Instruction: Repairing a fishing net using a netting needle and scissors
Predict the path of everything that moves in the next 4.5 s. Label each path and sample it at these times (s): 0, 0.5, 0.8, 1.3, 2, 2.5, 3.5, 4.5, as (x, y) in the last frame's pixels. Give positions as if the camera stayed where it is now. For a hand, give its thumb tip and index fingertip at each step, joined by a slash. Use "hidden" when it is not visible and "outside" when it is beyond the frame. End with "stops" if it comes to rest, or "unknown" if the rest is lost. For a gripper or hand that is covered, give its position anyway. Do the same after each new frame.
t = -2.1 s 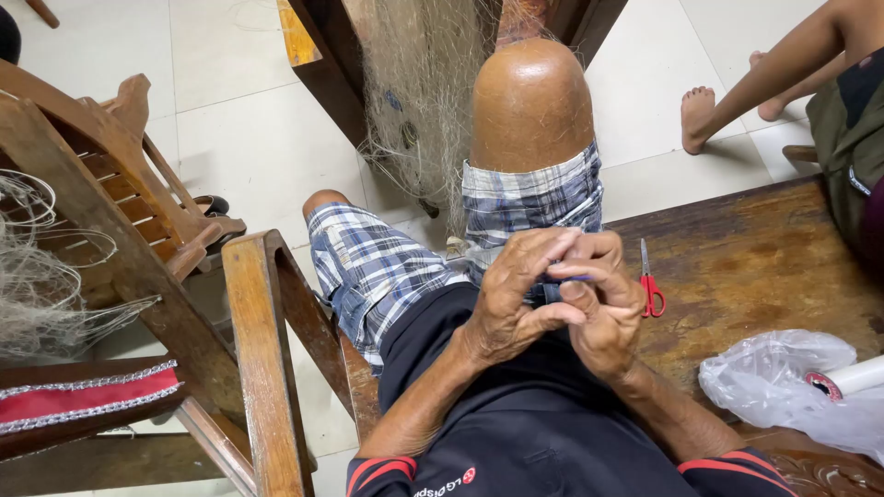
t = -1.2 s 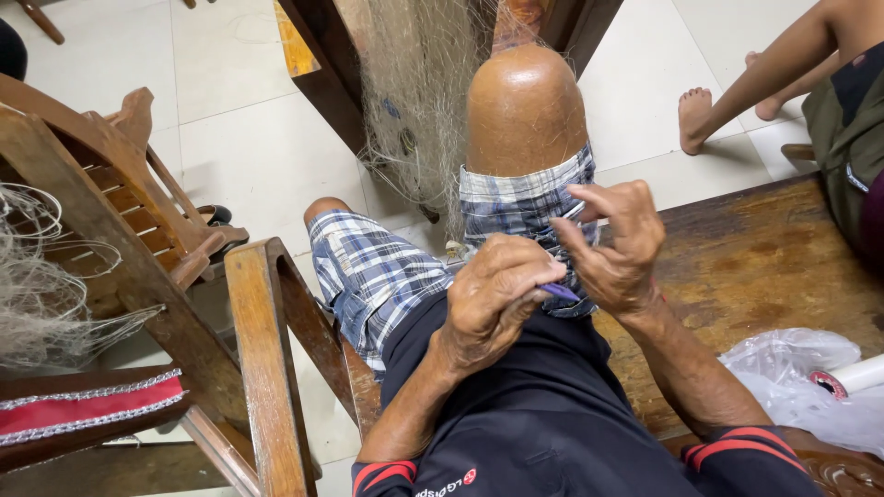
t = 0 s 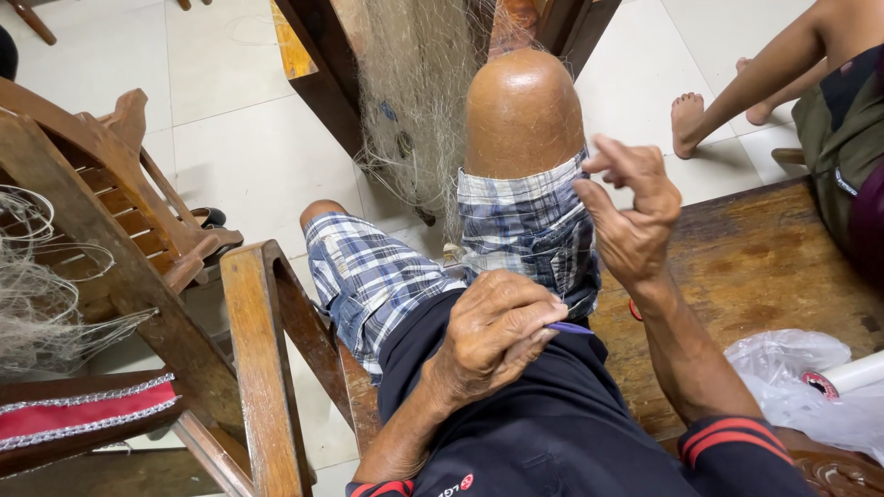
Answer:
blue netting needle: (564, 327) (573, 340) (577, 347) (575, 345) (574, 342) (564, 342) (560, 339) (555, 305)
left hand: (552, 331)/(565, 314) (564, 347)/(578, 332) (571, 353)/(581, 345) (567, 346)/(571, 338) (567, 343)/(567, 334) (555, 341)/(555, 335) (552, 340)/(552, 334) (550, 312)/(557, 302)
right hand: (576, 175)/(591, 140) (579, 208)/(550, 218) (555, 199)/(540, 207) (553, 181)/(543, 195) (550, 174)/(546, 189) (584, 156)/(573, 179) (546, 136)/(553, 163) (609, 302)/(579, 244)

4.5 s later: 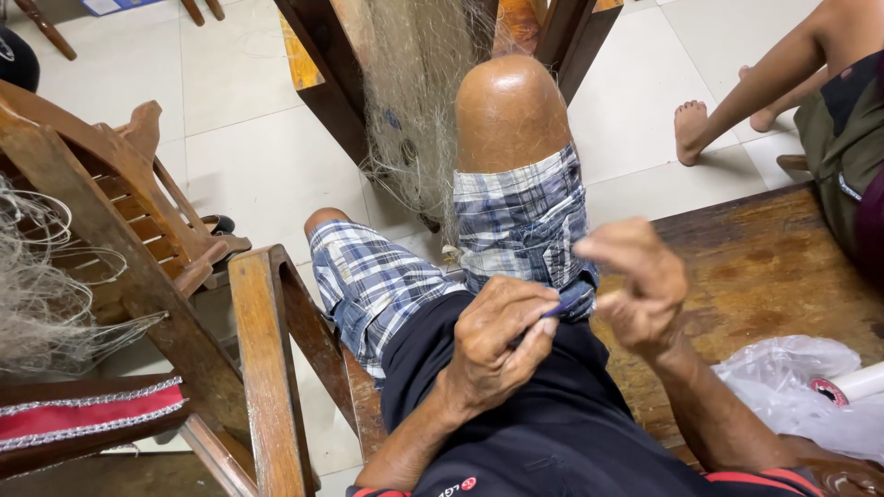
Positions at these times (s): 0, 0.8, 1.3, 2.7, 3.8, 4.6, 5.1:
blue netting needle: (555, 309) (634, 184) (634, 167) (617, 76) (542, 191) (587, 144) (620, 110)
left hand: (551, 317)/(557, 307) (531, 232)/(541, 214) (539, 216)/(548, 210) (531, 213)/(537, 206) (515, 215)/(521, 204) (496, 222)/(501, 212) (497, 226)/(501, 221)
right hand: (608, 306)/(579, 249) (632, 190)/(614, 188) (639, 156)/(632, 156) (543, 134)/(546, 155) (538, 192)/(531, 184) (548, 173)/(536, 161) (521, 168)/(517, 171)

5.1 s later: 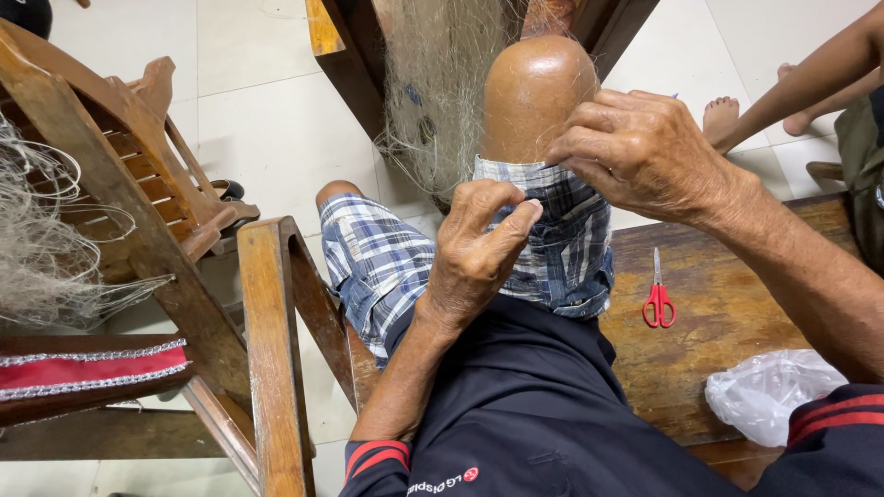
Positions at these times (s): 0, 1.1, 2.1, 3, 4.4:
blue netting needle: (671, 98) (646, 91) (634, 97) (677, 214) (837, 183)
left hand: (527, 212)/(533, 207) (515, 216)/(523, 211) (511, 221)/(518, 216) (519, 222)/(527, 217) (486, 45)/(502, 31)
right hand: (557, 153)/(552, 156) (540, 152)/(541, 159) (545, 168)/(541, 178) (670, 222)/(665, 211) (790, 206)/(764, 197)

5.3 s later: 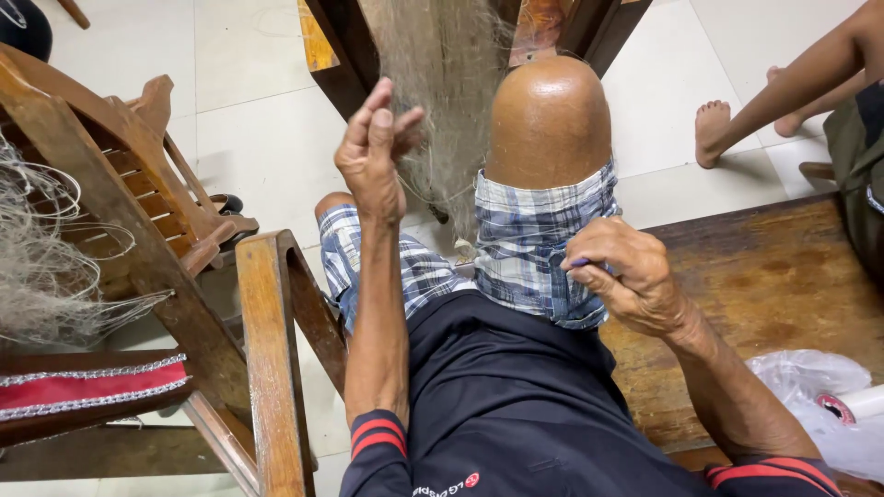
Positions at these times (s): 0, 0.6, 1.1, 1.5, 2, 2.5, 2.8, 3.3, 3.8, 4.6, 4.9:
blue netting needle: (586, 262) (580, 304) (671, 245) (777, 185) (774, 183) (670, 247) (635, 271) (635, 249) (613, 222) (586, 186) (611, 155)
translucent fishing net: (439, 99) (439, 99) (433, 99) (433, 100) (432, 106) (434, 110) (445, 112) (450, 107) (456, 96) (473, 61) (463, 69)
left hand: (386, 114)/(379, 90) (539, 225)/(482, 166) (546, 236)/(482, 173) (545, 237)/(473, 167) (540, 237)/(476, 173) (509, 228)/(465, 185) (555, 273)/(546, 234) (572, 243)/(580, 231) (553, 214)/(551, 208) (533, 199)/(541, 192) (535, 199)/(540, 195)
right hand: (572, 268)/(567, 264) (564, 308)/(549, 303) (644, 248)/(640, 243) (762, 192)/(748, 185) (771, 186)/(756, 181) (667, 252)/(648, 237) (619, 285)/(604, 272) (631, 254)/(605, 252) (618, 226)/(598, 208) (595, 190)/(589, 188) (621, 162)/(613, 157)

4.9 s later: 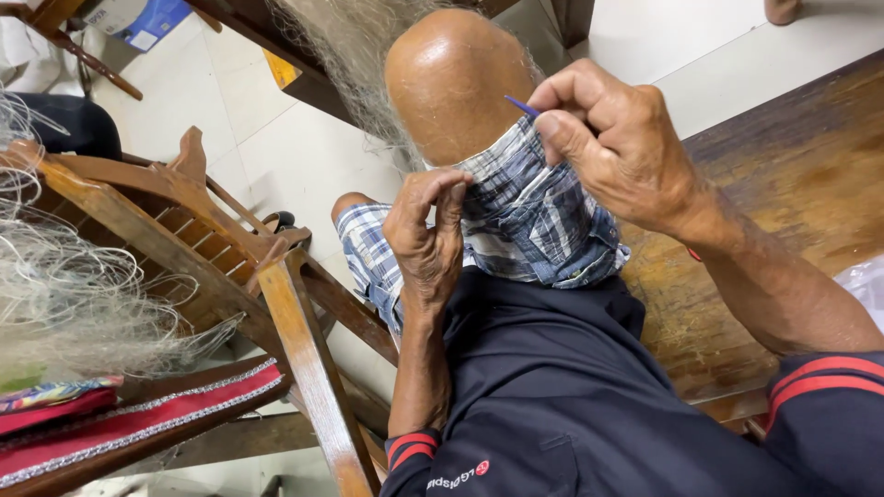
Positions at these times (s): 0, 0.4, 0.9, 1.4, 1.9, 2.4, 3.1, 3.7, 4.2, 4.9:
blue netting needle: (528, 110) (524, 136) (512, 150) (507, 170) (502, 133) (577, 209) (485, 258) (389, 263) (414, 199) (422, 209)
translucent fishing net: (352, 62) (345, 100) (348, 123) (339, 137) (329, 147) (313, 152) (300, 154) (296, 163) (294, 162) (303, 150)
left hand: (460, 184)/(463, 177) (451, 194)/(449, 186) (464, 197)/(462, 191) (453, 204)/(454, 198) (453, 194)/(457, 180) (471, 216)/(455, 190) (479, 268)/(495, 236) (387, 258)/(404, 234) (412, 199)/(432, 182) (409, 213)/(417, 189)
right hand: (541, 115)/(533, 111) (539, 142)/(531, 143) (523, 153)/(527, 158) (519, 174)/(521, 185) (511, 131)/(521, 147) (572, 197)/(584, 174) (496, 261)/(505, 252) (462, 168)/(483, 142) (482, 141)/(501, 142) (497, 132)/(512, 136)

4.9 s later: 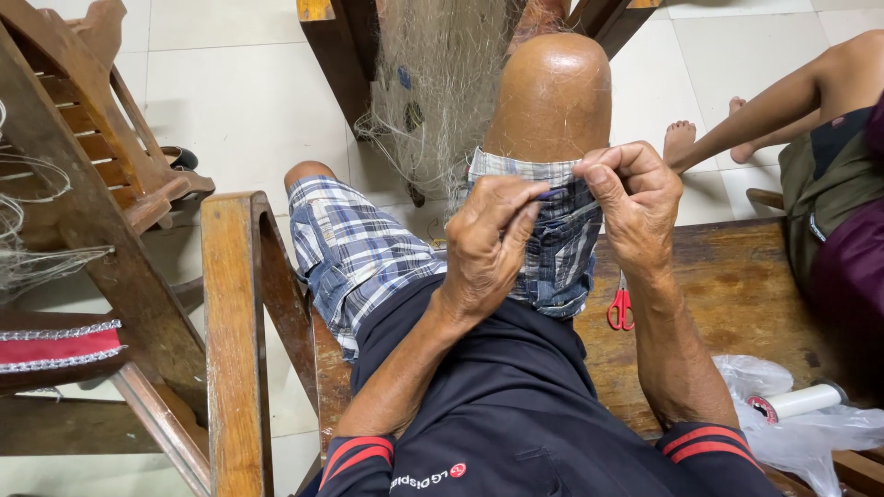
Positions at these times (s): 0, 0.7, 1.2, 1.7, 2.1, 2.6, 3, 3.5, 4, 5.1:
blue netting needle: (543, 196) (576, 166) (578, 164) (602, 167) (666, 158) (717, 146) (711, 128) (703, 121) (668, 148) (634, 171)
translucent fishing net: (437, 94) (440, 93) (445, 89) (455, 83) (459, 85) (451, 85) (451, 83) (449, 84) (453, 81) (474, 50)
left hand: (529, 196)/(546, 177) (567, 179)/(574, 161) (561, 176)/(576, 155) (563, 188)/(565, 146) (564, 198)/(565, 164) (562, 193)/(560, 166) (558, 199)/(527, 151) (553, 203)/(497, 134) (554, 204)/(497, 140) (511, 140)/(474, 98)
right hand: (590, 162)/(594, 171) (577, 175)/(586, 181) (589, 161)/(586, 158) (674, 147)/(663, 149) (758, 158)/(750, 161) (826, 145)/(813, 146) (806, 108)/(784, 120) (795, 90)/(774, 99) (743, 103)/(729, 104) (655, 103)/(645, 107)

